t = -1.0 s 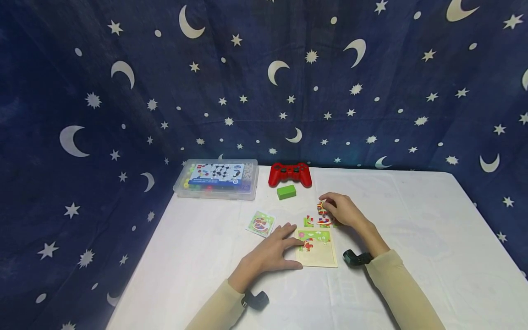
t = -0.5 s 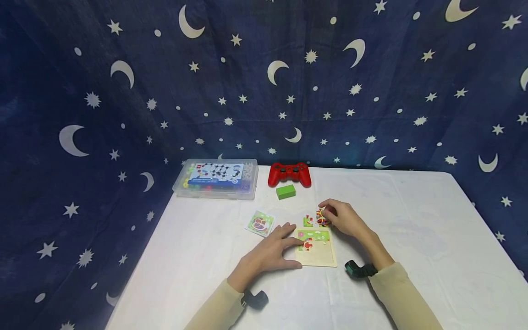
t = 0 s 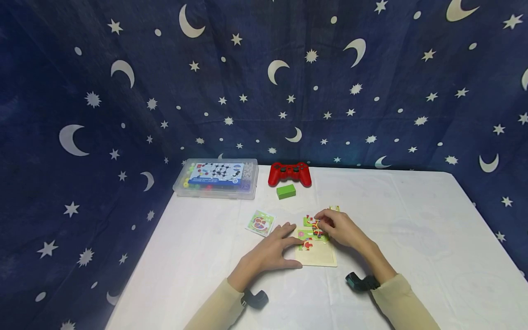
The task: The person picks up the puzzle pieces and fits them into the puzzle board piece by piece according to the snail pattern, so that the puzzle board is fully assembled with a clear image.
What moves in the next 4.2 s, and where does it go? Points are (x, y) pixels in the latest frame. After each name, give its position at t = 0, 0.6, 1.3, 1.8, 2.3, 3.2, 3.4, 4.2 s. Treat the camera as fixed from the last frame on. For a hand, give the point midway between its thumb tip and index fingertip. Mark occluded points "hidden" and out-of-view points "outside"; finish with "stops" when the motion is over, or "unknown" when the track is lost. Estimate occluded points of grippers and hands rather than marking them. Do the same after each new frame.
red and white puzzle piece: (318, 230) (314, 242) (315, 245) stops
right hand: (319, 223) (317, 237) (315, 245) (312, 248) (312, 249) (313, 248) (315, 245) (331, 217)

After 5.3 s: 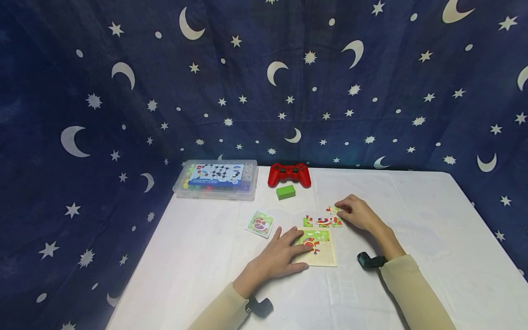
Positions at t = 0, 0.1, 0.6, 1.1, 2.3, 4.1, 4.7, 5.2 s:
pale green and white puzzle piece: (333, 210) (333, 210) (335, 208) (334, 209) (326, 229) (325, 245) stops
right hand: (340, 210) (340, 211) (341, 210) (344, 209) (334, 228) (324, 247) stops

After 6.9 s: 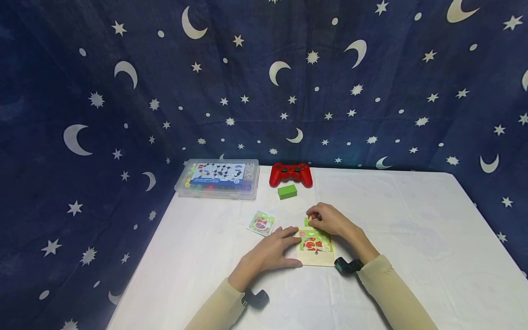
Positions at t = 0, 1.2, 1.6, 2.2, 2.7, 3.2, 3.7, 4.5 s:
green corner puzzle piece: (309, 221) (310, 222) (310, 230) (307, 245) (307, 254) stops
right hand: (311, 220) (312, 220) (313, 227) (311, 241) (309, 250) stops

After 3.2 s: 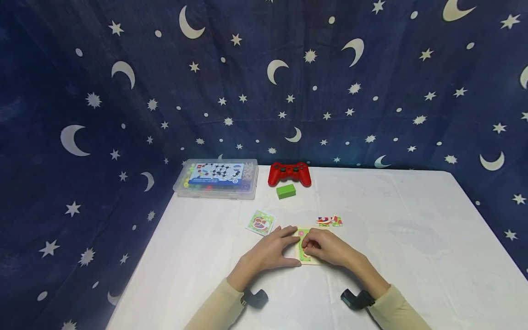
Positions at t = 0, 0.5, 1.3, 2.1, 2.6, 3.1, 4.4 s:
right hand: (306, 252) (306, 253) (307, 251) (318, 231) (325, 223) stops

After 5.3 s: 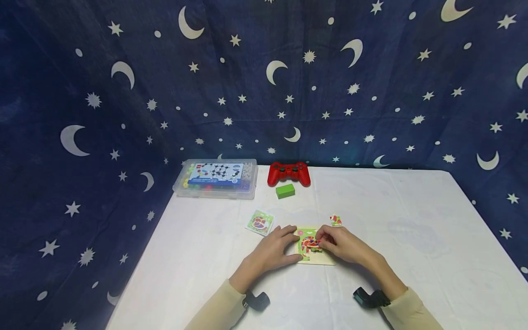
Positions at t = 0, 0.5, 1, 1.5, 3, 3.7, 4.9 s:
right hand: (321, 244) (320, 252) (315, 256) (313, 256) (321, 231) (329, 220) (336, 218)

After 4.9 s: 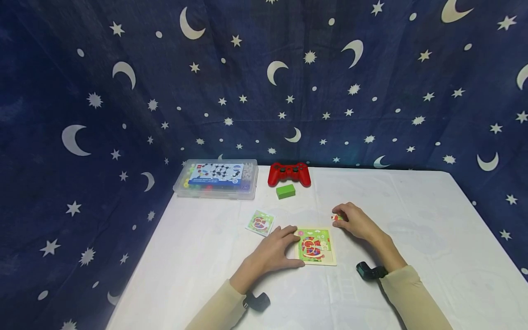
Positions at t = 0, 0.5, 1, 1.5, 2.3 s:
red and green corner puzzle piece: (337, 218) (338, 220) (333, 229) (328, 247) hidden
right hand: (336, 219) (337, 218) (335, 225) (329, 244) unknown

